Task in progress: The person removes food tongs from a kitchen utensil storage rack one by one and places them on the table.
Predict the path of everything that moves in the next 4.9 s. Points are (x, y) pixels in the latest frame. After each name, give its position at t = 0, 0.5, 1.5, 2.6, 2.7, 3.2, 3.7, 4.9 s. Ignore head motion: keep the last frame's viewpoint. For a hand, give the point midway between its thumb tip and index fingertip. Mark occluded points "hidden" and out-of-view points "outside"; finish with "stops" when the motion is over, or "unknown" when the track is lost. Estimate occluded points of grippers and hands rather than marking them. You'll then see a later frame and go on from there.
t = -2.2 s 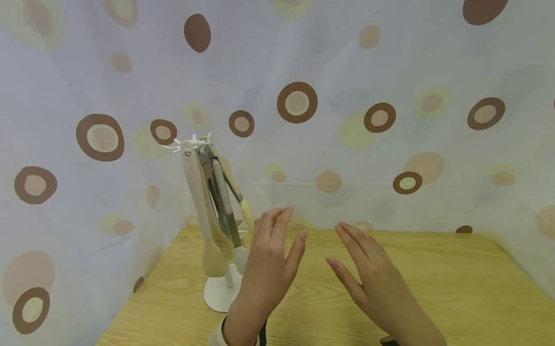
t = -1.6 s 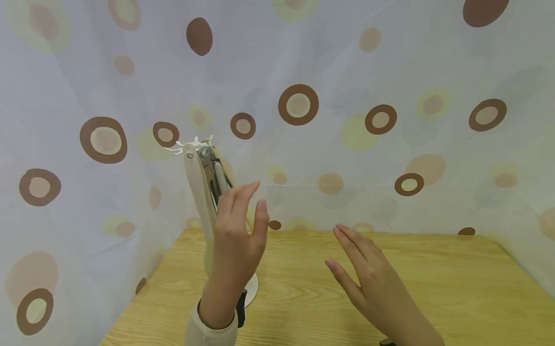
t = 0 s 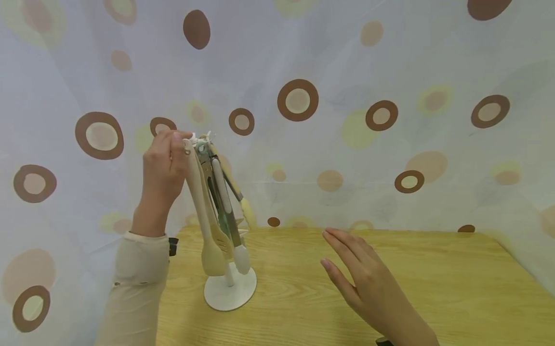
right hand: (328, 245) (326, 245) (298, 240) (260, 223) (258, 222) (245, 215) (241, 207) (237, 194)

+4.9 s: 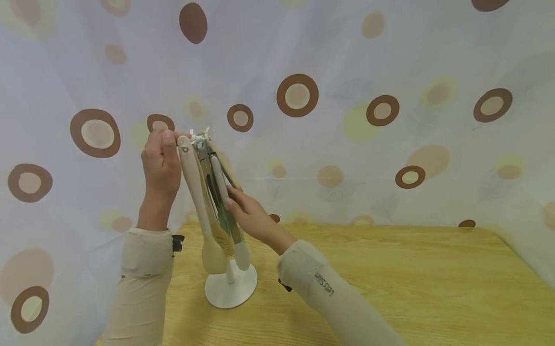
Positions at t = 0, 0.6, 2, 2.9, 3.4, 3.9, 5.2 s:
steel tongs with white tips: (229, 210) (228, 211) (231, 208) (242, 208) (253, 210) (274, 216) (324, 220)
right hand: (236, 191) (233, 195) (237, 193) (248, 192) (260, 196) (279, 200) (328, 200)

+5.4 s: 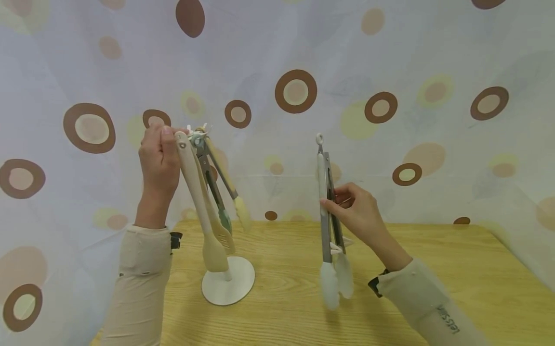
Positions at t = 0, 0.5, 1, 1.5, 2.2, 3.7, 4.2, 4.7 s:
steel tongs with white tips: (329, 218) (342, 223) (364, 226) (393, 232) (418, 245) (455, 272) (459, 278) (463, 283)
right hand: (331, 199) (344, 201) (365, 202) (393, 206) (414, 217) (447, 244) (448, 250) (450, 256)

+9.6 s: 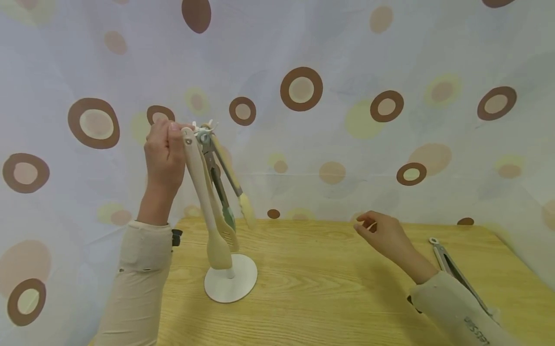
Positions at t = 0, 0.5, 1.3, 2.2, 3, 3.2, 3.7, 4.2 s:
right hand: (358, 222) (323, 217) (268, 209) (222, 200) (218, 205) (219, 207) stops

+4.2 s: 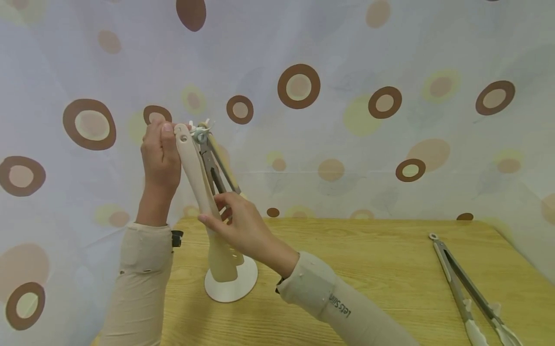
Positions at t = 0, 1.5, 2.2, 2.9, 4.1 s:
beige plastic spatula tongs: (207, 204) (249, 202) (286, 208) (330, 216) (398, 255)
right hand: (215, 209) (255, 208) (290, 210) (332, 216) (395, 240)

